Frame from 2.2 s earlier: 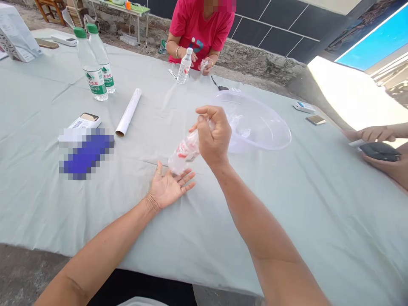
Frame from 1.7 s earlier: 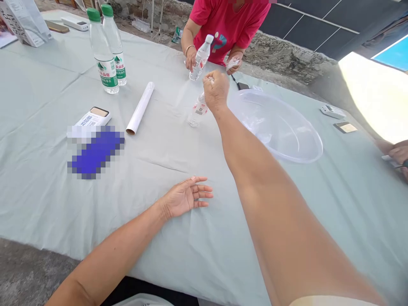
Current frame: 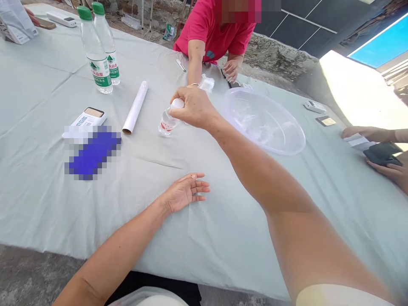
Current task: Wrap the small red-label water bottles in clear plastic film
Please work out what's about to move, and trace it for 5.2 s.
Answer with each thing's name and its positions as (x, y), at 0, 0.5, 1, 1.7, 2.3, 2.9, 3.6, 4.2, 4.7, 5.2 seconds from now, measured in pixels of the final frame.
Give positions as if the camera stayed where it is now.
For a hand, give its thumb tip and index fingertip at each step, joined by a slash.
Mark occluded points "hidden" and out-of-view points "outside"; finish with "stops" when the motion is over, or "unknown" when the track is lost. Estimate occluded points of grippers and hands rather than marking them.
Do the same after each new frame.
small red-label water bottle: (170, 119) (170, 138) stops
sheet of clear plastic film: hidden hidden hidden (224, 185) (205, 177) (204, 192) (207, 187) (192, 184) (202, 186) (212, 188)
left hand: (198, 175)/(204, 176) (197, 175)/(202, 175) (198, 177)/(204, 177) (202, 184)/(206, 169) (200, 179)/(190, 180) (192, 177)/(181, 173) (180, 170)/(179, 174) (167, 166)/(165, 167) (292, 213)/(278, 200) (217, 177)/(220, 175)
right hand: (170, 112)/(173, 107) (225, 85)/(220, 97) (267, 116)/(265, 116) (237, 193)/(220, 183) (243, 183)/(221, 181) (225, 184)/(220, 183) (236, 206)/(227, 209) (176, 200)/(185, 167) unknown

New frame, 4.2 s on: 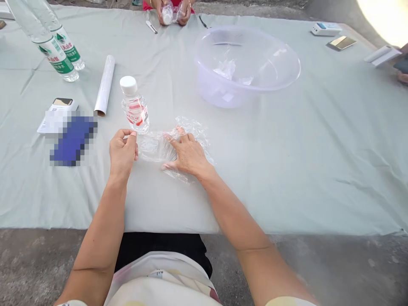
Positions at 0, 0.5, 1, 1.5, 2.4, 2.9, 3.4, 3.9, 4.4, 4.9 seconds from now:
small red-label water bottle: (135, 106) (135, 106) (135, 106) (135, 106) (135, 106) (179, 129) (176, 161) stops
sheet of clear plastic film: (171, 148) (180, 147) (190, 145) (173, 147) (155, 167) (155, 167) (155, 167) (155, 167) (155, 167) (158, 162)
left hand: (138, 135)/(137, 137) (248, 137)/(236, 128) (189, 132)/(192, 130) (168, 147)/(167, 135) (163, 181)/(152, 148) (163, 184)/(154, 151) (163, 185)/(155, 151) (163, 185)/(155, 150) (160, 187)/(152, 152) (159, 185)/(151, 152)

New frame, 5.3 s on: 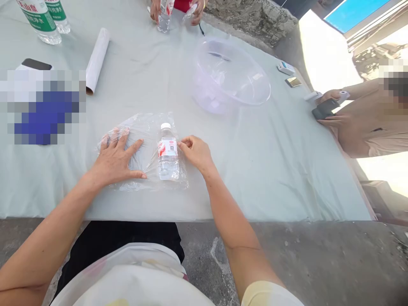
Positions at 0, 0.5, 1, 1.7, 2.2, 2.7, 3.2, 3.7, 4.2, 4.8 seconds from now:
small red-label water bottle: (168, 153) (168, 153) (168, 153) (170, 150) (171, 151) (163, 151) (159, 150) (160, 147) (144, 147) (132, 147)
sheet of clear plastic film: (148, 151) (144, 154) (133, 151) (140, 156) (143, 157) (139, 159) (138, 157) (142, 156) (139, 153) (137, 155)
left hand: (145, 173)/(141, 140) (131, 180)/(134, 143) (74, 173)/(76, 152) (168, 118)/(168, 115) (171, 116)/(169, 113) (155, 114)/(157, 107) (154, 113)/(151, 104) (158, 106)/(155, 100) (141, 96)/(137, 92) (126, 88)/(119, 84)
right hand: (180, 142)/(182, 145) (179, 153)/(180, 152) (169, 164)/(174, 154) (170, 164)/(175, 151) (167, 168)/(174, 156) (164, 166)/(184, 149) (162, 164)/(169, 163) (155, 163)/(166, 156) (138, 179)/(141, 162) (127, 156)/(140, 133)

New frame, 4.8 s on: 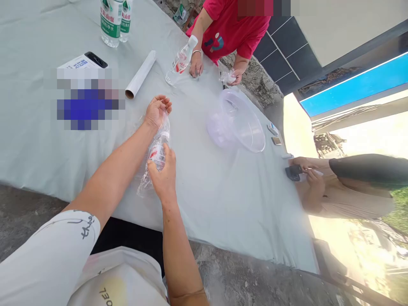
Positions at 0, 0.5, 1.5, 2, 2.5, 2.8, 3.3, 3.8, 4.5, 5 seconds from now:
small red-label water bottle: (158, 153) (142, 145) (108, 151) (218, 166) (206, 147) (207, 95) (204, 87) (235, 62) stops
sheet of clear plastic film: (153, 160) (134, 158) (109, 148) (186, 161) (185, 151) (196, 100) (198, 92) (204, 78) (214, 54) (214, 54)
left hand: (165, 102)/(162, 97) (143, 75)/(140, 67) (95, 158)/(91, 144) unknown
right hand: (153, 160)/(166, 143) (126, 158)/(137, 140) (146, 131)/(143, 135) (235, 160)/(236, 158) (229, 127)/(225, 124) (226, 67)/(220, 70) (206, 69)/(216, 59) (192, 72)/(198, 52) (250, 111)/(247, 107) (203, 153)/(202, 151)

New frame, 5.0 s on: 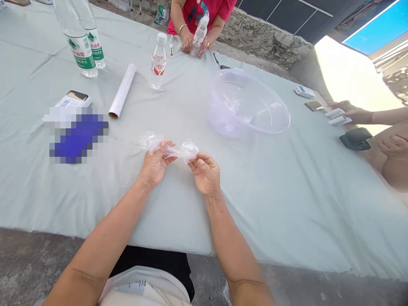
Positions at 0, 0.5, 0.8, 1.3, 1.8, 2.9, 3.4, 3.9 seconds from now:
small red-label water bottle: (159, 62) (159, 62) (159, 62) (159, 62) (159, 62) (159, 62) (159, 62) (161, 75)
sheet of clear plastic film: (172, 150) (178, 167) (182, 170) (185, 163) (189, 159) (166, 172) stops
left hand: (168, 141)/(170, 144) (182, 151)/(177, 161) (186, 154)/(182, 167) (194, 163)/(188, 163) (168, 150)/(162, 150) (159, 199)/(166, 160) (152, 201)/(160, 160) (151, 201)/(159, 161)
right hand: (198, 159)/(198, 156) (188, 169)/(185, 170) (203, 163)/(191, 169) (201, 160)/(200, 166) (224, 153)/(226, 161) (229, 162)/(226, 164) (155, 90)/(163, 80) (155, 75)/(160, 73)

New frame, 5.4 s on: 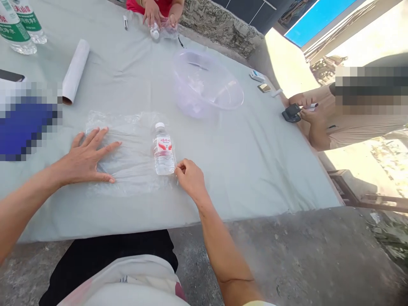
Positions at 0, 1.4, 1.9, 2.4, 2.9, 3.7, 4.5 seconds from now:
small red-label water bottle: (164, 150) (149, 150) (141, 144) (139, 143) (142, 149) (145, 146) (144, 144)
sheet of clear plastic film: (131, 155) (126, 155) (121, 159) (114, 157) (139, 154) (144, 157) (145, 154)
left hand: (114, 171)/(120, 144) (144, 105)/(144, 105) (131, 104)/(129, 102) (126, 146)/(136, 145) (152, 133)/(145, 128) (142, 142)/(132, 151) (143, 130)/(134, 135)
right hand: (177, 168)/(177, 172) (154, 178)/(152, 173) (137, 158)/(137, 140) (137, 159)/(130, 144) (135, 163)/(130, 147) (135, 162)/(139, 142) (139, 161)/(141, 139)

